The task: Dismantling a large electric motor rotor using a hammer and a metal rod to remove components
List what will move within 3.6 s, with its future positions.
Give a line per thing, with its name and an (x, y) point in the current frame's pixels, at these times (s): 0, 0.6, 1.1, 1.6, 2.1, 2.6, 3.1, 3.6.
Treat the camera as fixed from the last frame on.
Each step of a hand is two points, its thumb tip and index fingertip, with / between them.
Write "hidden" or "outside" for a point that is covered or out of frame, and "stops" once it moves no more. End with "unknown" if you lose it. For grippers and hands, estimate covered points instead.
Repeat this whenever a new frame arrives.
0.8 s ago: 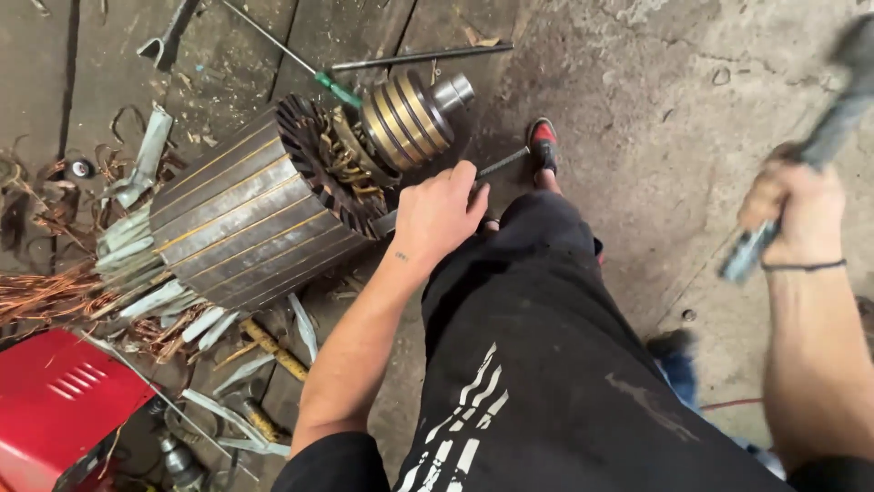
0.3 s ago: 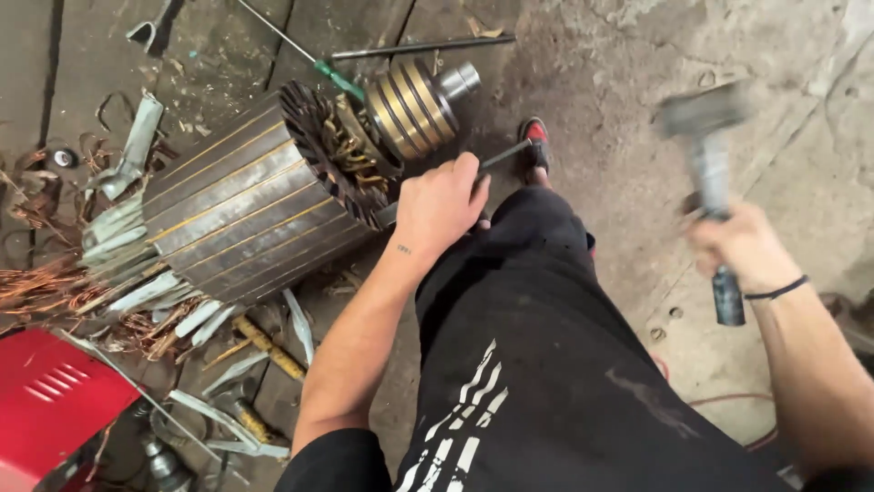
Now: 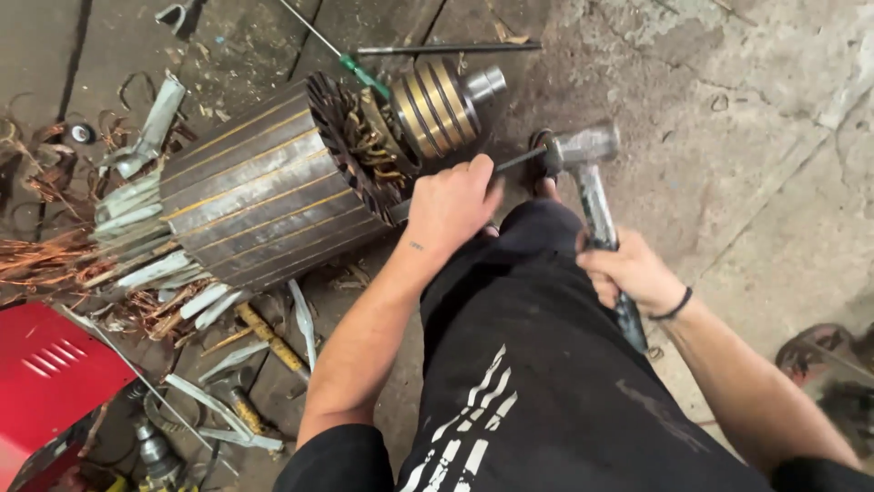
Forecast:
heavy steel hammer: (594, 198) (602, 181) (593, 201) (756, 149) (817, 144) (846, 153) (825, 138) (728, 164)
left hand: (498, 179)/(479, 182) (494, 182)/(472, 183) (496, 181)/(470, 187) (497, 175)/(466, 189) (501, 177)/(469, 189) (490, 178)/(459, 191) stops
right hand: (604, 254)/(614, 252) (587, 244)/(596, 236) (606, 248)/(612, 265) (674, 205)/(655, 216) (723, 184)/(739, 190) (759, 190)/(774, 199) (754, 215)/(757, 193) (686, 231)/(688, 223)

